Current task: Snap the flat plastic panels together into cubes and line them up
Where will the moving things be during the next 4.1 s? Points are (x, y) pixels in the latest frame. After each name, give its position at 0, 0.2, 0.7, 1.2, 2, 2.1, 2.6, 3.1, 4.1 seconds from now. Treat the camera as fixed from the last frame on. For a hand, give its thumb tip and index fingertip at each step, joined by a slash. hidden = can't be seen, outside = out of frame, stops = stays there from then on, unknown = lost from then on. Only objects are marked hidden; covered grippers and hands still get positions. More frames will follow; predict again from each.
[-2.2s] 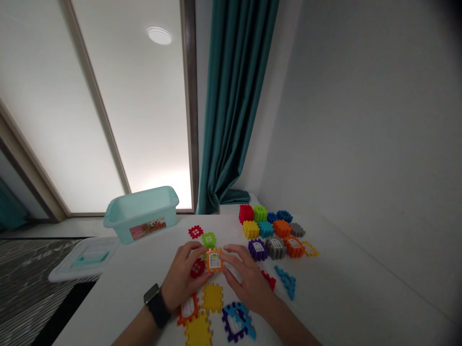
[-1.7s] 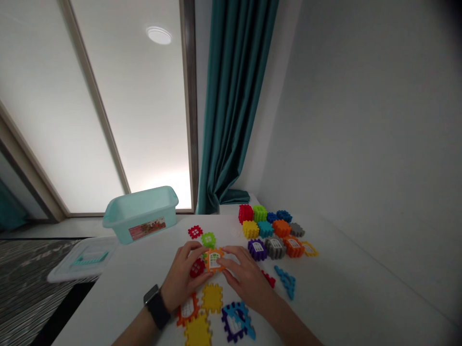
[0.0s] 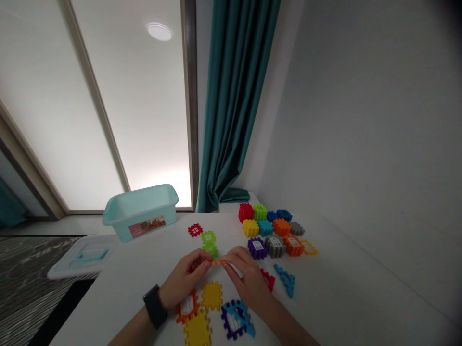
orange square panel with white door: (217, 262) (215, 261) (215, 259) (217, 259) (245, 264) (251, 265) (287, 266) (298, 241) (296, 242)
left hand: (212, 262)/(212, 267) (212, 268)/(212, 259) (211, 271)/(210, 251) (214, 271)/(210, 252) (242, 277)/(236, 257) (249, 279)/(243, 259) (278, 277)/(277, 257) (268, 265)/(274, 262) (266, 264)/(271, 261)
right hand: (226, 264)/(219, 266) (225, 268)/(216, 262) (224, 270)/(217, 258) (223, 271)/(220, 259) (250, 276)/(247, 264) (256, 277)/(254, 266) (293, 279)/(285, 264) (304, 251)/(297, 240) (299, 248)/(293, 240)

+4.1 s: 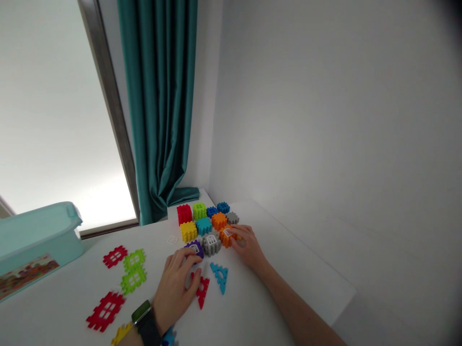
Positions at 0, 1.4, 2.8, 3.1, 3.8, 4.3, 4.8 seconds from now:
orange square panel with white door: (229, 234) (228, 233) (218, 239) stops
red square window panel: (105, 310) (105, 310) (105, 310) (103, 313) (106, 309) (115, 313) (113, 309)
left hand: (196, 270)/(202, 264) (196, 269)/(203, 264) (89, 312)/(97, 307) (101, 329)/(103, 313) (95, 329)/(103, 307) (102, 332)/(106, 317) (101, 334)/(106, 299)
right hand: (232, 238)/(227, 232) (234, 238)/(229, 232) (125, 312)/(108, 311) (129, 325)/(113, 328) (132, 322)/(110, 313) (133, 319)/(111, 303) (128, 318)/(108, 304)

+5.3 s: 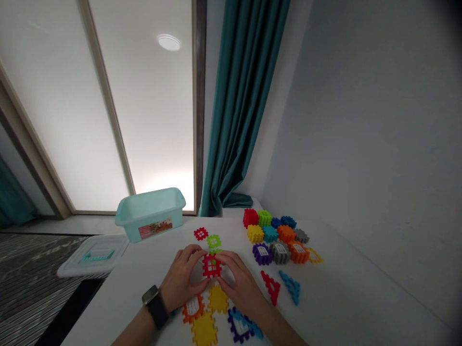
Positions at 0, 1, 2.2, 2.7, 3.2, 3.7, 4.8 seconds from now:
red square window panel: (212, 265) (210, 262) (206, 266) (210, 267) (214, 263) (213, 261) (216, 274)
left hand: (204, 279)/(209, 255) (203, 276)/(207, 252) (207, 275)/(210, 252) (208, 279)/(212, 255) (202, 271)/(208, 256) (200, 269)/(207, 255) (208, 266)/(207, 276)
right hand: (222, 278)/(213, 259) (225, 276)/(216, 263) (222, 279)/(212, 269) (221, 277)/(214, 271) (226, 272)/(216, 266) (228, 271)/(222, 263) (225, 268)/(224, 271)

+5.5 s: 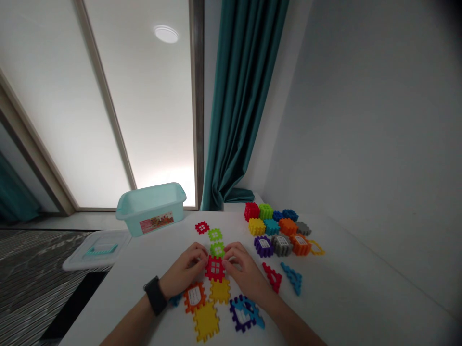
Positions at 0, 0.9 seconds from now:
red square window panel: (215, 268) (215, 259)
left hand: (210, 258)/(205, 272) (212, 273)/(212, 254)
right hand: (224, 261)/(225, 266) (224, 271)/(217, 256)

